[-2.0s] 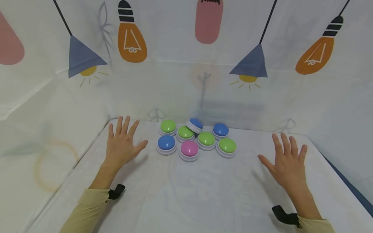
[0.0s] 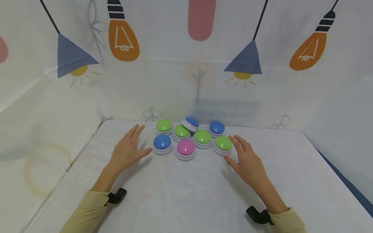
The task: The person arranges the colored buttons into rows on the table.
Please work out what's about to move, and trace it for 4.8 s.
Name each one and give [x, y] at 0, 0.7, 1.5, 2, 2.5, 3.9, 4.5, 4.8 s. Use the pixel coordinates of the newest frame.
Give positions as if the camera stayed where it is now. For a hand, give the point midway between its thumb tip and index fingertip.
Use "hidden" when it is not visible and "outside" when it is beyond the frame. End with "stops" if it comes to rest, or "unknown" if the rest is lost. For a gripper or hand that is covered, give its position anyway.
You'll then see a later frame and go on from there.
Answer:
blue button with white base: [162, 144] [162, 144] [162, 144] [162, 144] [160, 144] [160, 146] [160, 149] [159, 151]
left hand: [145, 138] [149, 140] [155, 141] [157, 143] [160, 145] [160, 147] [159, 150] [159, 153]
right hand: [229, 150] [204, 146] [177, 142] [168, 143] [164, 145] [163, 146] [162, 149] [162, 152]

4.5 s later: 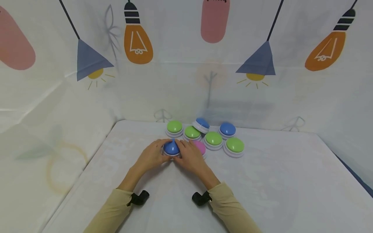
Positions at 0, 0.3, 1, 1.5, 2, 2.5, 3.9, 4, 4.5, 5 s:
blue button with white base: [171, 150] [171, 152] [169, 157] [169, 159] [169, 160] [169, 160] [170, 158] stops
left hand: [171, 151] [171, 154] [169, 159] [169, 162] [169, 162] [169, 162] [172, 158] [173, 158] [175, 155] [178, 155]
right hand: [174, 150] [174, 152] [172, 158] [172, 161] [172, 161] [172, 161] [174, 158] [174, 158] [176, 156] [179, 152]

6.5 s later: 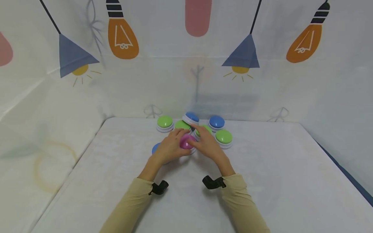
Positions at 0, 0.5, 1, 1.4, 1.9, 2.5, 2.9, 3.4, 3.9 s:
pink button with white base: [187, 144] [187, 143] [187, 144] [187, 144] [187, 144] [186, 144] [186, 145] [185, 148] [187, 152]
left hand: [191, 142] [190, 144] [188, 145] [188, 145] [186, 144] [186, 145] [185, 146] [185, 149] [187, 154]
right hand: [190, 134] [189, 139] [187, 142] [187, 142] [187, 143] [186, 143] [186, 144] [186, 147] [188, 152]

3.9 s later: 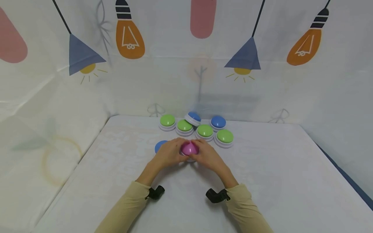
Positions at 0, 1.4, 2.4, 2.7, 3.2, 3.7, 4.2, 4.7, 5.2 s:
left hand: [190, 152] [190, 154] [190, 155] [191, 154] [193, 153] [198, 149] [206, 147] [216, 145] [223, 140]
right hand: [191, 150] [190, 153] [191, 152] [191, 151] [192, 150] [198, 145] [211, 137] [217, 134] [225, 132]

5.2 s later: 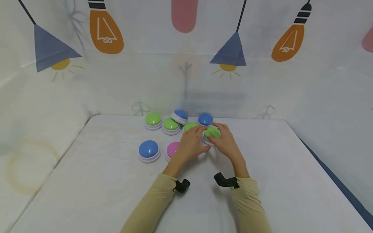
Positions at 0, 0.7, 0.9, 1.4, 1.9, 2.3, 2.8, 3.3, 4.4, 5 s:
green button with white base: [212, 135] [213, 135] [213, 135] [213, 135] [213, 135] [213, 136] [213, 136] [213, 135] [211, 137] [211, 143]
right hand: [211, 131] [214, 133] [214, 134] [214, 135] [214, 135] [214, 135] [213, 136] [213, 135] [212, 136] [212, 142]

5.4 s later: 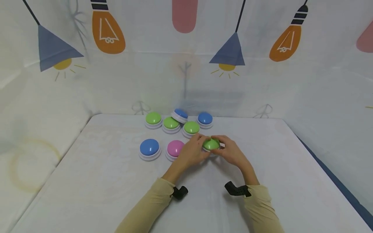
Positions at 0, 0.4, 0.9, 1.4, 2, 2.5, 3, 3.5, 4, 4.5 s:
left hand: [211, 147] [210, 151] [209, 153] [208, 154] [208, 154] [208, 153] [209, 152] [206, 147] [200, 140] [193, 133]
right hand: [213, 145] [212, 149] [211, 152] [209, 153] [209, 152] [209, 152] [209, 150] [208, 145] [204, 137] [197, 132]

